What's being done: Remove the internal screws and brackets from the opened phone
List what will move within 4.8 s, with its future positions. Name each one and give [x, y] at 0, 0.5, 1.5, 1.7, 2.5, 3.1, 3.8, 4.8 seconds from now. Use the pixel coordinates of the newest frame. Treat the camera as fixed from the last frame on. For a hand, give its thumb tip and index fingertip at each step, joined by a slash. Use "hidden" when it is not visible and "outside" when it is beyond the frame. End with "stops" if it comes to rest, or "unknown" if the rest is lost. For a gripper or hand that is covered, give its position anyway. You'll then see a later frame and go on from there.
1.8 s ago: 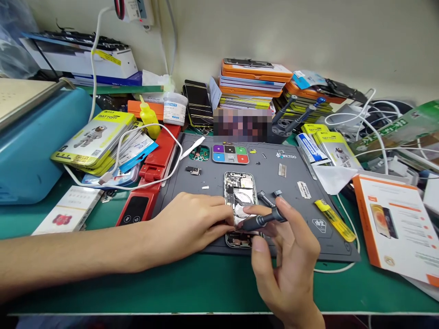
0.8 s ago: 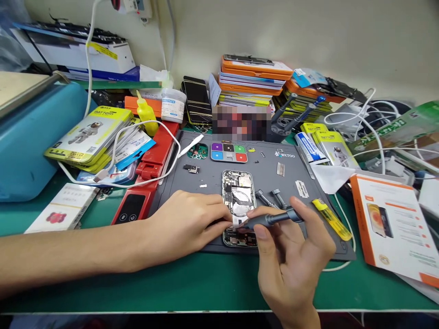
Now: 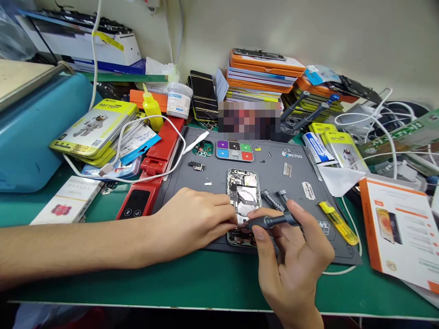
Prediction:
gray precision screwdriver: [270, 221] [267, 218] [302, 229] [313, 231] [311, 230] [315, 231] [311, 229] [243, 216]
left hand: [235, 223]/[230, 224] [234, 224]/[232, 224] [229, 221]/[230, 224] [227, 211]/[230, 214] [192, 181]/[192, 184] [195, 176]/[197, 181] [216, 202]/[216, 201] [220, 215]/[213, 222]
right hand: [251, 229]/[284, 203] [251, 228]/[286, 198] [282, 228]/[338, 208] [289, 230]/[362, 215] [288, 226]/[333, 204] [290, 228]/[338, 209] [285, 227]/[356, 207] [239, 222]/[249, 198]

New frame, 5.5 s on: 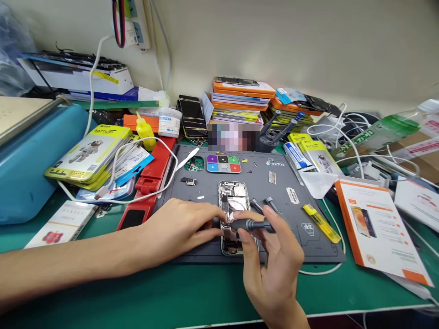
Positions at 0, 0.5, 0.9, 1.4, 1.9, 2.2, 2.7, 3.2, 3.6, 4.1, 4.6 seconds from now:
gray precision screwdriver: [251, 225] [309, 217] [253, 223] [256, 222] [252, 223] [247, 225] [251, 224] [249, 224] [248, 223] [253, 224] [357, 224]
left hand: [219, 227]/[223, 222] [214, 215]/[216, 217] [214, 218]/[215, 220] [214, 219]/[215, 221] [214, 219]/[215, 222] [214, 220]/[216, 222] [213, 220]/[216, 222] [213, 219]/[215, 222] [214, 220]/[216, 222] [216, 224]/[217, 223] [218, 224]/[219, 229]
right hand: [240, 232]/[263, 209] [291, 222]/[333, 197] [246, 230]/[266, 205] [248, 230]/[270, 208] [245, 233]/[264, 209] [241, 235]/[260, 211] [244, 235]/[264, 208] [243, 234]/[261, 210] [244, 232]/[261, 209] [247, 233]/[266, 211] [296, 231]/[305, 205]

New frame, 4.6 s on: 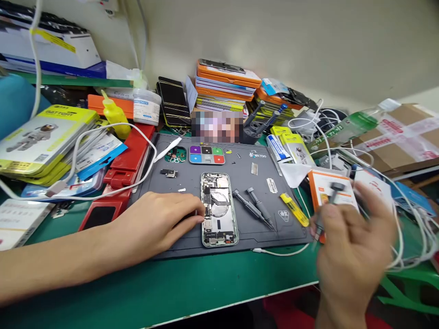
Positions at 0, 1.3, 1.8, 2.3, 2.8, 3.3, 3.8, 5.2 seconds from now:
gray precision screwdriver: [328, 208] [234, 204] stops
black screwdriver with white markings: [251, 207] [267, 209] [252, 221] [236, 221] [220, 227] [230, 229] [241, 225] [229, 225]
left hand: [200, 215]/[201, 220] [169, 180]/[161, 184] [200, 211]/[186, 221] [203, 207]/[176, 221] [159, 147]/[154, 176] [206, 202]/[198, 210] [203, 221]/[206, 226] [203, 226]/[202, 227]
right hand: [274, 218]/[283, 193] [261, 213]/[260, 201] [242, 226]/[271, 203] [231, 224]/[245, 201] [221, 235]/[229, 215] [229, 242]/[235, 218] [228, 227]/[246, 206] [219, 219]/[214, 224]

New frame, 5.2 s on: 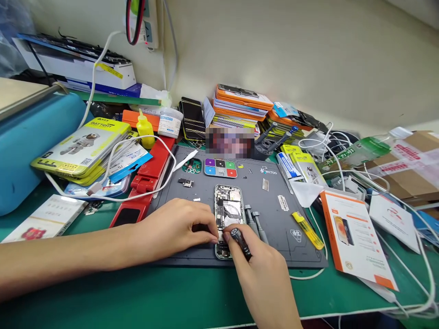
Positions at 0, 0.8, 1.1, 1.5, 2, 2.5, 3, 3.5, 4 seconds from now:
black screwdriver with white markings: [239, 240] [236, 237] [237, 238] [236, 238] [240, 242] [238, 248] [245, 242] [256, 243] [233, 231]
left hand: [215, 238]/[215, 240] [214, 239]/[215, 243] [214, 238]/[217, 242] [214, 238]/[216, 243] [216, 238]/[216, 242] [218, 225]/[218, 229] [220, 204]/[216, 212] [191, 203]/[191, 205] [181, 190]/[180, 193]
right hand: [230, 233]/[225, 238] [230, 231]/[223, 232] [230, 232]/[223, 232] [229, 232]/[223, 232] [233, 233]/[226, 232] [225, 238]/[221, 234] [234, 234]/[229, 227] [240, 236]/[233, 230] [225, 224]/[219, 223]

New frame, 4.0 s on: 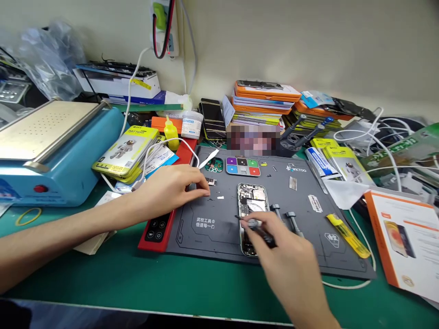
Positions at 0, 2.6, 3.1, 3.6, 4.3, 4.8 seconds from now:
black screwdriver with white markings: [260, 231] hidden hidden hidden [335, 250] [273, 235]
left hand: [206, 190]/[205, 192] [207, 199]/[221, 203] [207, 200]/[214, 206] [213, 196]/[214, 196] [239, 261]/[246, 248] [231, 258]/[239, 255]

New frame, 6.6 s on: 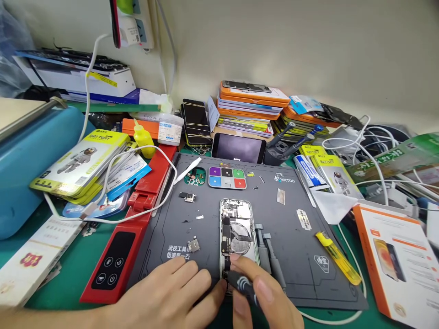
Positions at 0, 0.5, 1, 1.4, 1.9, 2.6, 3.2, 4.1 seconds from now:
black screwdriver with white markings: [243, 284] [251, 280] [263, 287] [273, 293] [268, 289] [257, 296] [258, 298] [263, 293]
left hand: [213, 296]/[225, 284] [213, 291]/[213, 293] [216, 297]/[216, 301] [217, 321]/[214, 313] [216, 318]/[213, 312] [215, 316]/[215, 317] [216, 325]/[217, 324] outside

